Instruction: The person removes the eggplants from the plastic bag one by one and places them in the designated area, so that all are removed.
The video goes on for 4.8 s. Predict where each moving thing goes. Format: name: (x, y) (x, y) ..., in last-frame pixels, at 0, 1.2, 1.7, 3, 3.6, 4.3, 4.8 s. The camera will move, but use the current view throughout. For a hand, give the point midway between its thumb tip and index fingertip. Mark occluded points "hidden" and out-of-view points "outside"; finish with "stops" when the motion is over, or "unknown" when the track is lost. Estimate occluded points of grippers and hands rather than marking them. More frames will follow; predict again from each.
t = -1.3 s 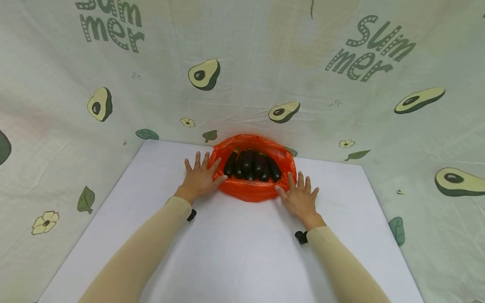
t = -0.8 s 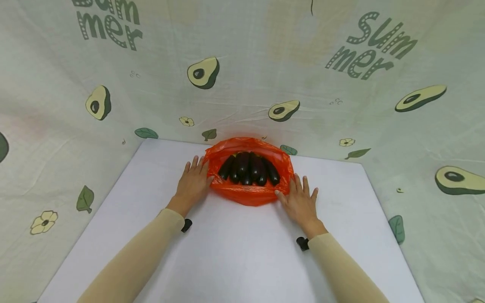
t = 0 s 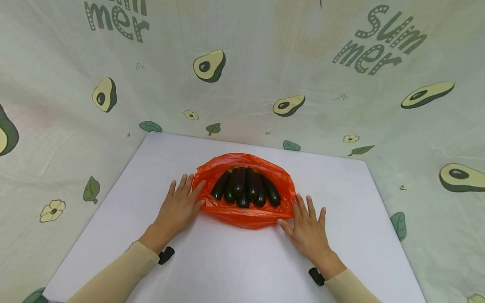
dark purple eggplant: (239, 181) (240, 179) (240, 179) (240, 179) (237, 176) (237, 173) (245, 169)
left hand: (202, 194) (214, 184) (213, 184) unknown
right hand: (289, 212) (259, 173) (250, 173) (251, 175) (238, 165) (240, 167) (248, 168)

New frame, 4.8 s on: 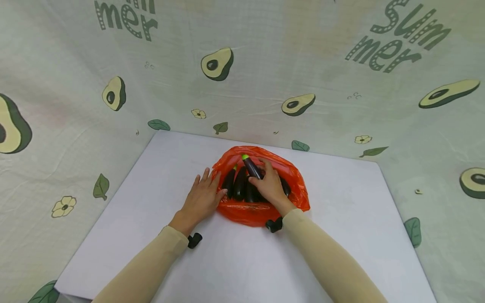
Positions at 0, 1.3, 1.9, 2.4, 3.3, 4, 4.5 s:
dark purple eggplant: (252, 169) (282, 166) (292, 179) (294, 187) (322, 166) (333, 170) (328, 175)
left hand: (222, 184) (223, 184) (223, 195) (223, 197) (224, 192) (223, 190) unknown
right hand: (255, 168) (284, 166) (294, 179) (297, 189) (330, 161) (341, 163) (335, 168)

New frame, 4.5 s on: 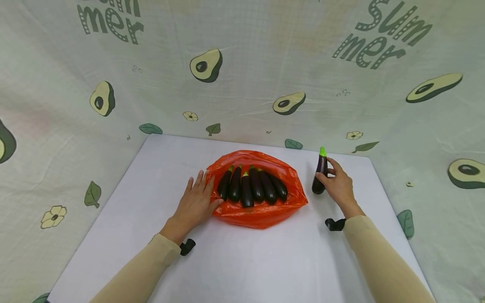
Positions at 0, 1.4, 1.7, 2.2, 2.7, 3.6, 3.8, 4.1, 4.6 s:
dark purple eggplant: (321, 173) (312, 181) stops
right hand: (327, 165) (318, 175) (320, 175) (323, 165) (283, 167) (273, 177) (270, 175) (270, 175) (271, 179)

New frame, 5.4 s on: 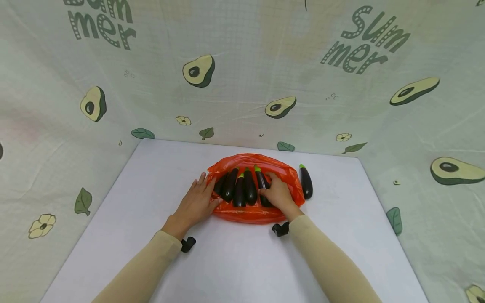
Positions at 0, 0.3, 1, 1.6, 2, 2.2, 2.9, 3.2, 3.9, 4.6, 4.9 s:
dark purple eggplant: (263, 188) (264, 185) (267, 180) (271, 178) (278, 177) (282, 174) (319, 167) (323, 173) (321, 180) (317, 183) (317, 184)
right hand: (264, 182) (266, 181) (269, 178) (275, 176) (282, 173) (287, 171) (326, 160) (330, 167) (326, 175) (323, 179) (323, 179)

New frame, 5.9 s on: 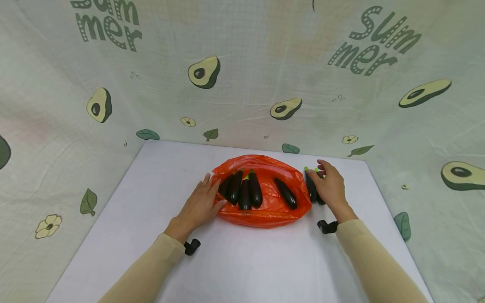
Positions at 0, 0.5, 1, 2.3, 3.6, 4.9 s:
dark purple eggplant: (286, 193) (286, 193) (286, 193) (279, 196) (278, 186) (291, 179)
right hand: (317, 167) (282, 175) (281, 182) (278, 189) (279, 183) (295, 174)

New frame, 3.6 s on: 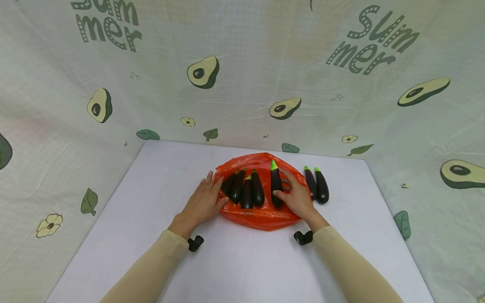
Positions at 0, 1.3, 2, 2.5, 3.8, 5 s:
dark purple eggplant: (277, 185) (290, 178) (313, 170) (329, 167) (335, 186) (335, 191)
right hand: (278, 182) (294, 173) (320, 164) (335, 161) (341, 179) (340, 181)

